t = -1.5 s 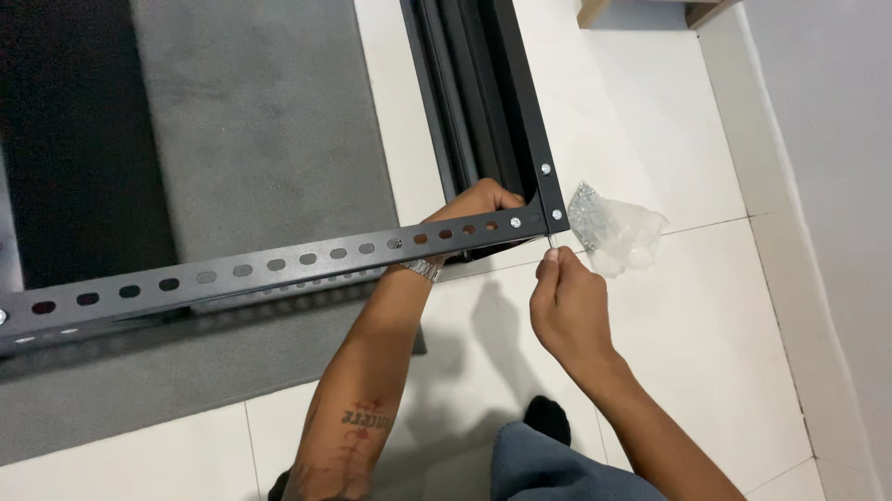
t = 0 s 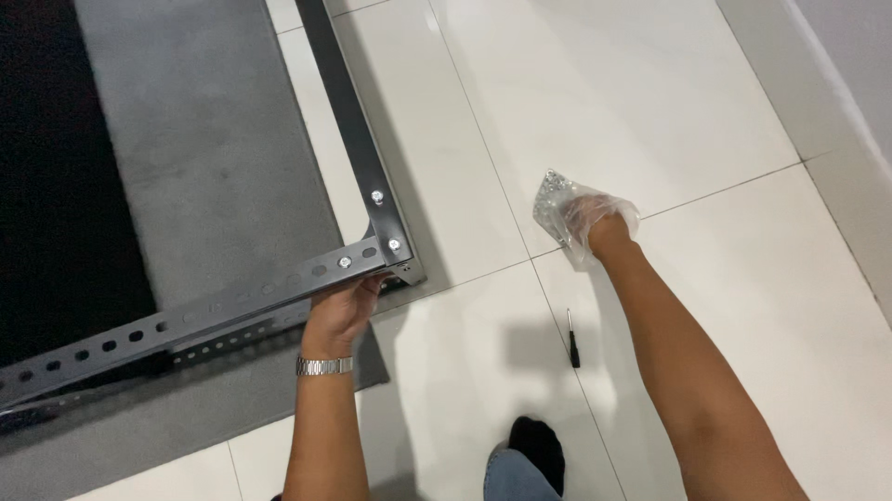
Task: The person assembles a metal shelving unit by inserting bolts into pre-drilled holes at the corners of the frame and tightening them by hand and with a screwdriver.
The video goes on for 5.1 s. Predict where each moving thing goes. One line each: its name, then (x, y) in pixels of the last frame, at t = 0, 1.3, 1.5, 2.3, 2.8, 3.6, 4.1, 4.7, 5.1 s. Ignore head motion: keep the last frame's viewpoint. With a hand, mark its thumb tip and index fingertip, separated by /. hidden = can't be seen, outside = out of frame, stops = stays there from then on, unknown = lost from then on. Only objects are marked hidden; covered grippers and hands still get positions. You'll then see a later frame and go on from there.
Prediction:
small silver nut: hidden (579, 308) (538, 279) (488, 297) (491, 296) (491, 294) (489, 289) (487, 286) (505, 317)
small silver nut: hidden (596, 308) (564, 296) (489, 269) stops
left hand: (366, 261)/(361, 254) (572, 313)/(581, 300) (540, 287)/(539, 270) (487, 304)/(486, 294) (493, 302)/(490, 288) (492, 299)/(491, 288) (489, 295)/(489, 282) (489, 294)/(488, 283) (505, 320)/(508, 315)
right hand: (573, 231)/(578, 225) (599, 289)/(579, 301) (555, 269)/(554, 253) (581, 219)/(584, 222) (600, 217)/(604, 224) (578, 229)/(585, 233) (583, 217)/(591, 218) (596, 230)/(605, 227) (603, 272)/(604, 269)

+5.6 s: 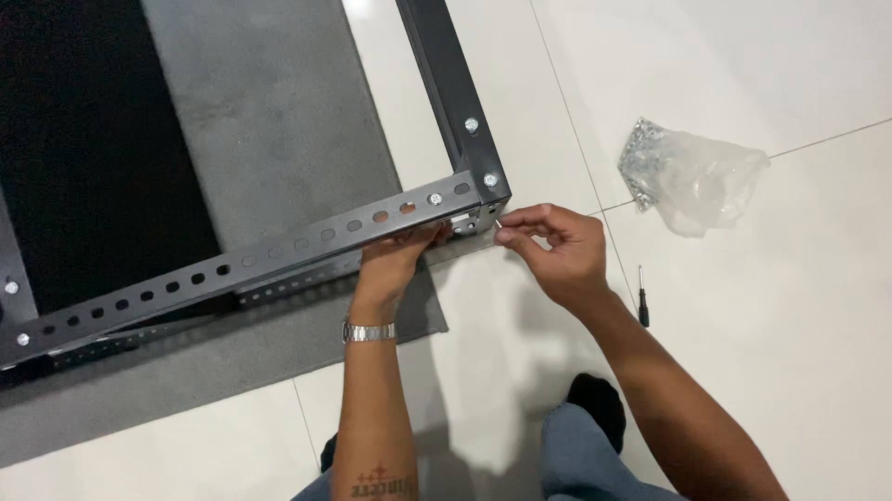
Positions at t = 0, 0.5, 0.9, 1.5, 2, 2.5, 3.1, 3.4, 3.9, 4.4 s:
small silver bolt: (499, 225) (497, 217) (497, 217) (490, 222) (507, 235) (504, 235) (499, 232) (497, 231) (512, 222) (530, 161)
left hand: (464, 224)/(455, 225) (465, 217)/(468, 203) (464, 217)/(468, 205) (458, 221)/(463, 204) (450, 217)/(455, 206) (453, 224)/(456, 221) (452, 221)/(457, 237) (442, 222)/(445, 241) (431, 217)/(443, 212) (436, 221)/(427, 189)
right hand: (503, 231)/(508, 217) (499, 222)/(507, 215) (500, 223)/(503, 219) (493, 228)/(498, 224) (509, 237)/(509, 242) (505, 239)/(514, 241) (500, 238)/(508, 240) (500, 240)/(507, 238) (513, 226)/(519, 222) (535, 164)/(532, 170)

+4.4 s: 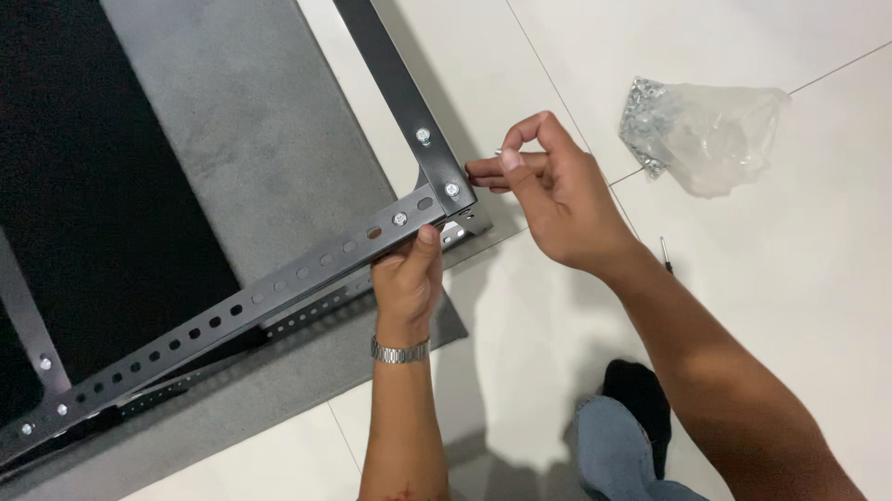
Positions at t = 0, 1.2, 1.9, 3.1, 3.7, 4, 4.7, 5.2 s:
small silver bolt: (502, 153) (480, 213) (486, 221) (498, 210) (499, 215) (501, 215) (504, 203) (509, 199)
left hand: (429, 228)/(416, 196) (472, 220)/(471, 219) (472, 232)/(478, 228) (489, 217)/(471, 204) (478, 226)/(477, 222) (460, 230)/(452, 220) (479, 221)/(476, 206) (472, 225)/(481, 205)
right hand: (505, 155)/(507, 161) (486, 217)/(494, 213) (488, 223)/(489, 213) (499, 213)/(507, 193) (498, 216)/(505, 199) (501, 214)/(503, 196) (504, 204)/(509, 191) (510, 205)/(515, 193)

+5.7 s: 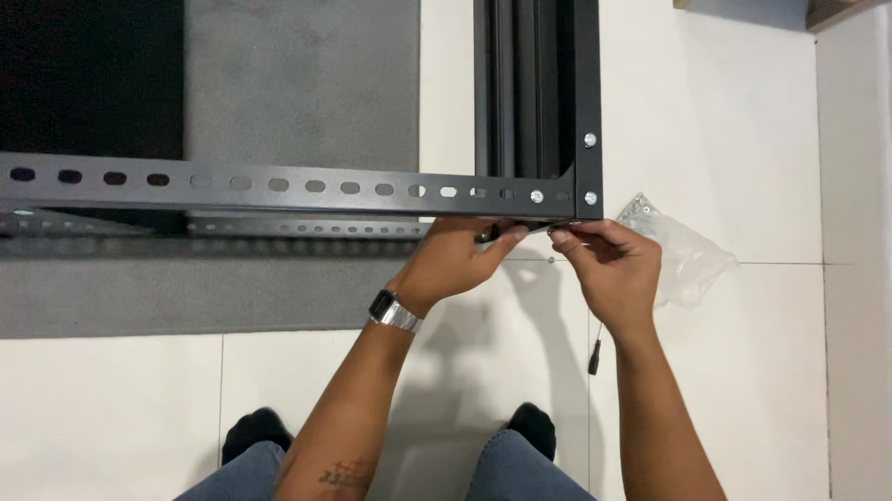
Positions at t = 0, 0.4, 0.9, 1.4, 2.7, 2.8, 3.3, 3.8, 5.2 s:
small silver bolt: (552, 232) (546, 231) (548, 234) (555, 236) (549, 212) (543, 215) (535, 230) (538, 234) hidden
left hand: (525, 235)/(515, 224) (483, 257)/(482, 253) (416, 306)/(412, 311) (430, 285)/(421, 293) (389, 410)/(392, 383) (411, 396)/(408, 377) (451, 385)/(446, 390) (465, 364)/(461, 356) (537, 198)/(571, 185)
right hand: (553, 236)/(568, 226) (547, 231)/(545, 235) (550, 237)/(547, 245) (557, 238)/(546, 245) (551, 212)/(547, 217) (544, 216)/(547, 220) (533, 235)/(539, 242) (536, 239)/(545, 243) (539, 251)/(535, 254)

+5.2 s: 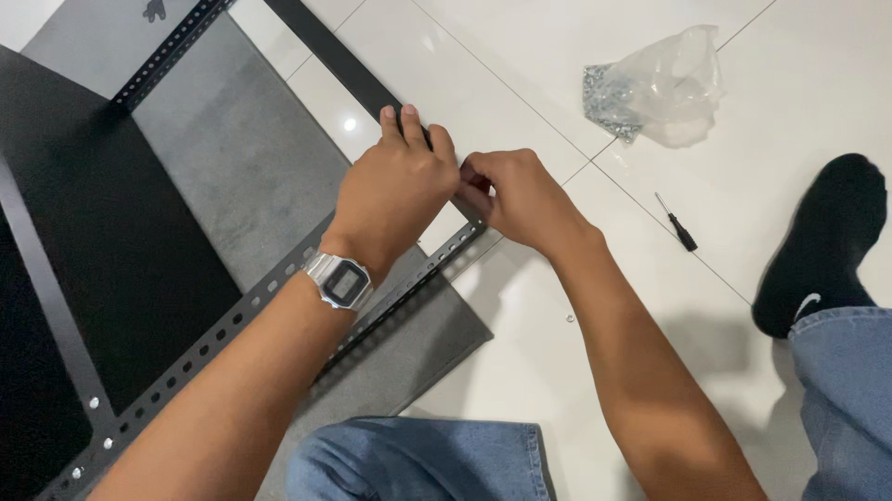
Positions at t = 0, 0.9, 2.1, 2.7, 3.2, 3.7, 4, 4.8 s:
small silver bolt: hidden (464, 205) (500, 225) (513, 251) (507, 253) (485, 264) (458, 262) (463, 262)
left hand: (418, 163)/(428, 131) (420, 174)/(444, 159) (459, 231)/(448, 222) (430, 205)/(430, 204) (434, 202)/(437, 200) (449, 244)/(447, 231) (407, 150)/(425, 135) (439, 174)/(448, 169)
right hand: (471, 193)/(469, 198) (461, 204)/(459, 211) (504, 226)/(497, 241) (518, 252)/(514, 265) (511, 255)/(508, 268) (489, 266)/(493, 272) (458, 262)/(470, 273) (463, 262)/(482, 278)

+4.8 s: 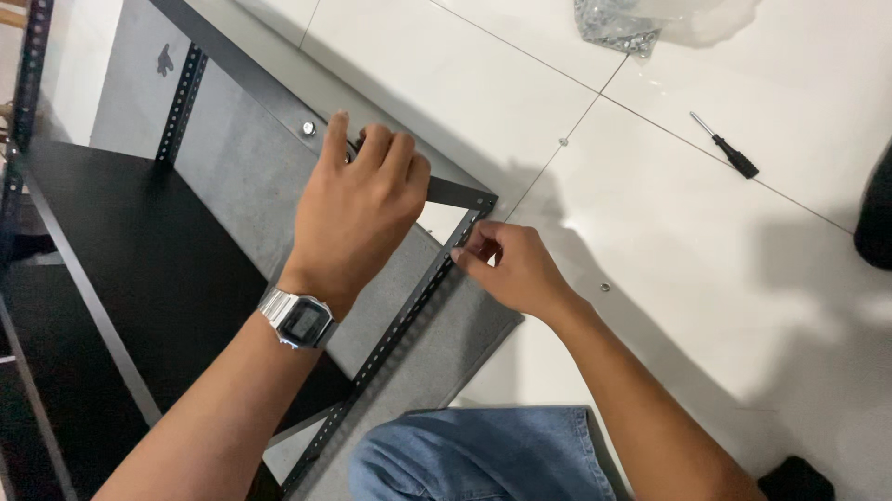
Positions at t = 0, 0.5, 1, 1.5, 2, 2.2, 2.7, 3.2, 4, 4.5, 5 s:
small silver bolt: (456, 252) (470, 230) (469, 202) (420, 186) (419, 178) (420, 177) (424, 171) (427, 173) (417, 176) stops
left hand: (391, 172)/(398, 164) (446, 230)/(425, 233) (417, 199)/(413, 200) (406, 208)/(410, 193) (413, 217)/(417, 193) (413, 208)/(417, 192) (430, 209)/(452, 179) (465, 191)/(452, 185) (420, 193)/(411, 186) (419, 182)/(409, 179) (417, 178)/(415, 184)
right hand: (456, 253)/(479, 266) (467, 228)/(479, 244) (472, 202)/(472, 212) (423, 189)/(421, 195) (423, 183)/(426, 188) (426, 184)/(430, 178) (426, 178)/(422, 149) (436, 180)/(428, 152) (424, 177)/(414, 159) (431, 172)/(430, 161) (426, 171)/(418, 159)

